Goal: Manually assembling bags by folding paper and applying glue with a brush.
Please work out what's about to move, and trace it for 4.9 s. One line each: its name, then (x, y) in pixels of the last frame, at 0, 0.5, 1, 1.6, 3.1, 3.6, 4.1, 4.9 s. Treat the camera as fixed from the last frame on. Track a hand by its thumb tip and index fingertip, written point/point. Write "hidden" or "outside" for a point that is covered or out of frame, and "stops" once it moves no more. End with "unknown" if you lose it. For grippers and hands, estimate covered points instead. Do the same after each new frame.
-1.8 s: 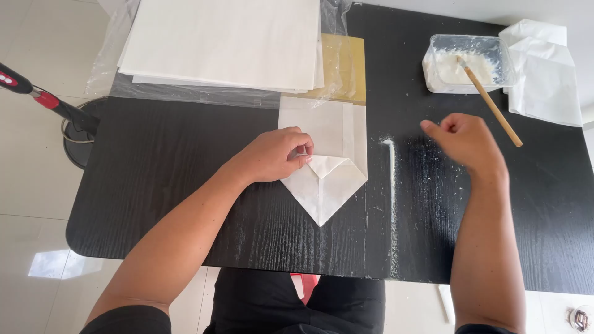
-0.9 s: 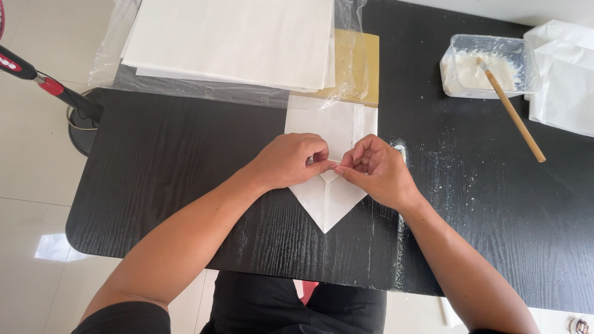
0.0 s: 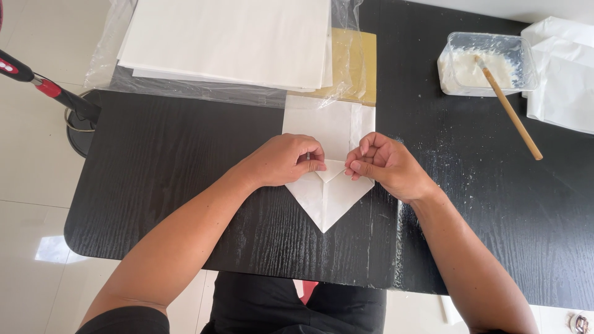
white folded paper bag: (330, 154) (332, 154) (333, 153) (333, 152) (331, 155) (332, 158) (319, 200) (316, 233)
yellow cardboard template: (343, 92) (343, 92) (343, 92) (343, 92) (343, 92) (343, 92) (321, 132) (318, 170)
left hand: (326, 165)/(318, 166) (326, 162)/(322, 166) (330, 166)/(323, 166) (330, 167)/(323, 169) (326, 169)/(323, 171) (327, 186)/(328, 162) (296, 312)/(317, 217) (315, 278)/(314, 258)
right hand: (353, 168)/(362, 157) (349, 175)/(355, 160) (341, 180)/(344, 162) (337, 179)/(347, 160) (355, 185)/(360, 168) (351, 184)/(352, 173) (354, 237)/(347, 222) (402, 308)/(365, 265)

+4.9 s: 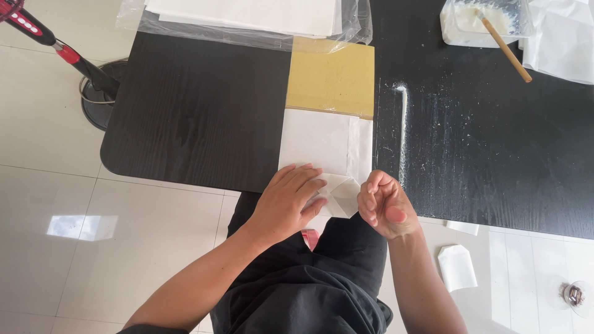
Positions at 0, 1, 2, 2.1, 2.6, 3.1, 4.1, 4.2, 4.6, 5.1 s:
white folded paper bag: (327, 160) (327, 157) (329, 158) (329, 157) (324, 160) (321, 162) (324, 203) (319, 206) (305, 214) (308, 212)
yellow cardboard template: (330, 100) (330, 100) (330, 100) (330, 100) (330, 100) (325, 97) (329, 143) (327, 144) (355, 156) (344, 148)
left hand: (326, 201)/(325, 182) (324, 193)/(326, 184) (323, 190)/(324, 174) (323, 190)/(323, 180) (324, 213)/(326, 205) (316, 211)/(316, 211) (299, 213)/(295, 228) (304, 220)/(303, 231) (303, 211)/(303, 217) (312, 217)/(306, 232)
right hand: (405, 218)/(371, 191) (347, 186)/(350, 175) (371, 182)/(371, 163) (371, 184)/(369, 163) (340, 197)/(337, 180) (348, 84)/(377, 71) (332, 130)/(352, 90) (328, 128)/(350, 86) (385, 127)/(423, 122) (377, 86)/(407, 110)

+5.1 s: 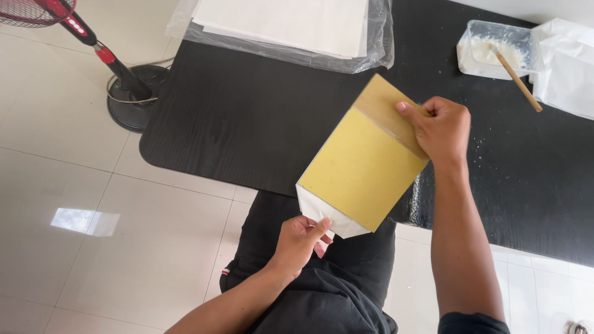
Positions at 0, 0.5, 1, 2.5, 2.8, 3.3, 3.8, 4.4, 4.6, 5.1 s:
white folded paper bag: (329, 213) (315, 190) (241, 145) (589, 77) (577, 71) stops
yellow cardboard template: (366, 158) (347, 120) (361, 137) (356, 134) (361, 132) (363, 144) (359, 149) (360, 154) (361, 138) (370, 97)
left hand: (330, 220)/(323, 234) (305, 217)/(305, 237) (210, 183)/(215, 178) (345, 181)/(336, 164) (355, 179)/(325, 128) (350, 193)/(318, 148) (346, 188)/(314, 152) (360, 180)/(337, 131) (363, 163)/(337, 116) (371, 114)/(346, 74)
right hand: (400, 104)/(427, 127) (374, 35)/(400, 62) (370, 65)/(390, 73) (586, 106)/outside (580, 120)/outside (353, 193)/(377, 173) (374, 185)/(398, 170) (372, 161)/(397, 143) (370, 163)/(395, 139) (369, 160)/(392, 138)

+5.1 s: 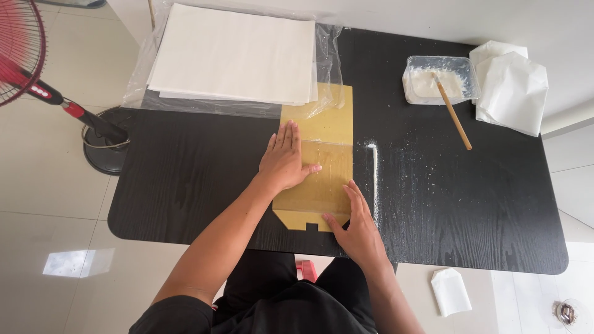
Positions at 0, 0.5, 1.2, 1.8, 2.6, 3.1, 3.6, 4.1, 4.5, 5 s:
white paper sheet: hidden hidden (233, 51) (233, 52) (232, 50) (236, 47) (267, 177) (260, 222) (242, 222) (221, 240)
left hand: (322, 166)/(296, 128) (322, 165)/(298, 129) (305, 108)/(297, 89) (282, 100)/(288, 104) (305, 93)/(287, 96) (261, 54)/(256, 61) (299, 237)/(296, 235) (276, 244)/(261, 207) (247, 227)/(222, 185) (231, 243)/(220, 186)
right hand: (323, 217)/(344, 189) (322, 213)/(342, 190) (324, 198)/(336, 161) (323, 207)/(332, 174) (310, 201)/(330, 174) (306, 218)/(329, 170) (320, 189)/(335, 172) (320, 195)/(327, 194) (305, 236)/(317, 209) (336, 207)/(342, 206)

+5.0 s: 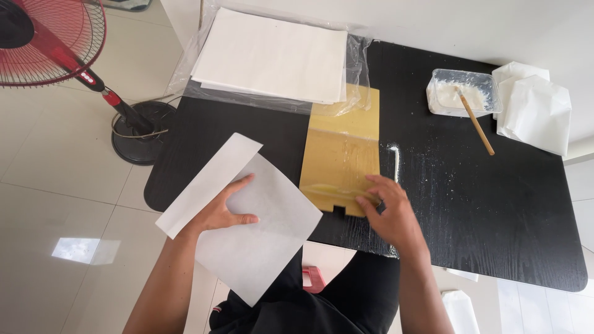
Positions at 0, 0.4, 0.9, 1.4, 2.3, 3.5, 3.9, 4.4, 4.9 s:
white paper sheet: (249, 218) (281, 204) (292, 195) (300, 187) stops
left hand: (258, 222)/(250, 169) (281, 188)/(277, 165) (283, 192)/(279, 171) (304, 215)/(291, 164) (308, 227)/(293, 163) (310, 227)/(294, 162) (310, 225)/(293, 163) (310, 226)/(298, 166) (267, 242)/(266, 179)
right hand: (359, 199)/(363, 200) (352, 198)/(355, 198) (351, 212)/(355, 211) (351, 213)/(356, 214) (352, 212)/(356, 213) (351, 208)/(357, 209) (354, 207)/(357, 209) (345, 215)/(354, 211) (344, 224)/(353, 209)

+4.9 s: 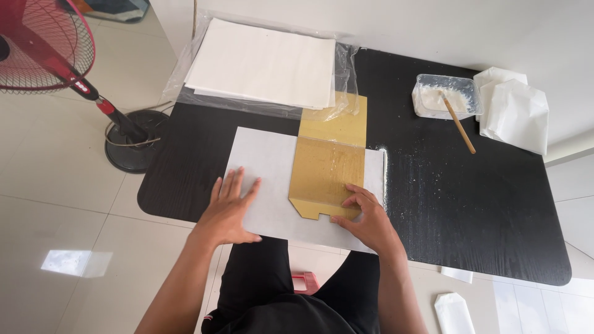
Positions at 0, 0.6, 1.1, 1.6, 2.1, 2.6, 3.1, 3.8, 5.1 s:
yellow cardboard template: (329, 158) (337, 133) (337, 133) (337, 133) (337, 133) (337, 133) (337, 133) (337, 133) (327, 142)
white paper sheet: (291, 187) (286, 187) (331, 193) (329, 195) (330, 194) (330, 194) (331, 195) (330, 197) (319, 207)
left hand: (260, 244)/(258, 182) (280, 211)/(271, 174) (334, 206)/(323, 177) (335, 188)/(319, 152) (339, 191)/(329, 154) (335, 211)/(332, 170) (305, 255)/(335, 187) (339, 194)/(329, 156) (333, 218)/(323, 166)
right hand: (335, 224)/(343, 210) (335, 224)/(346, 204) (351, 196)/(360, 184) (345, 211)/(356, 187) (349, 208)/(356, 187) (350, 211)/(355, 189) (349, 215)/(353, 190) (346, 225)/(355, 190) (359, 183)/(379, 174)

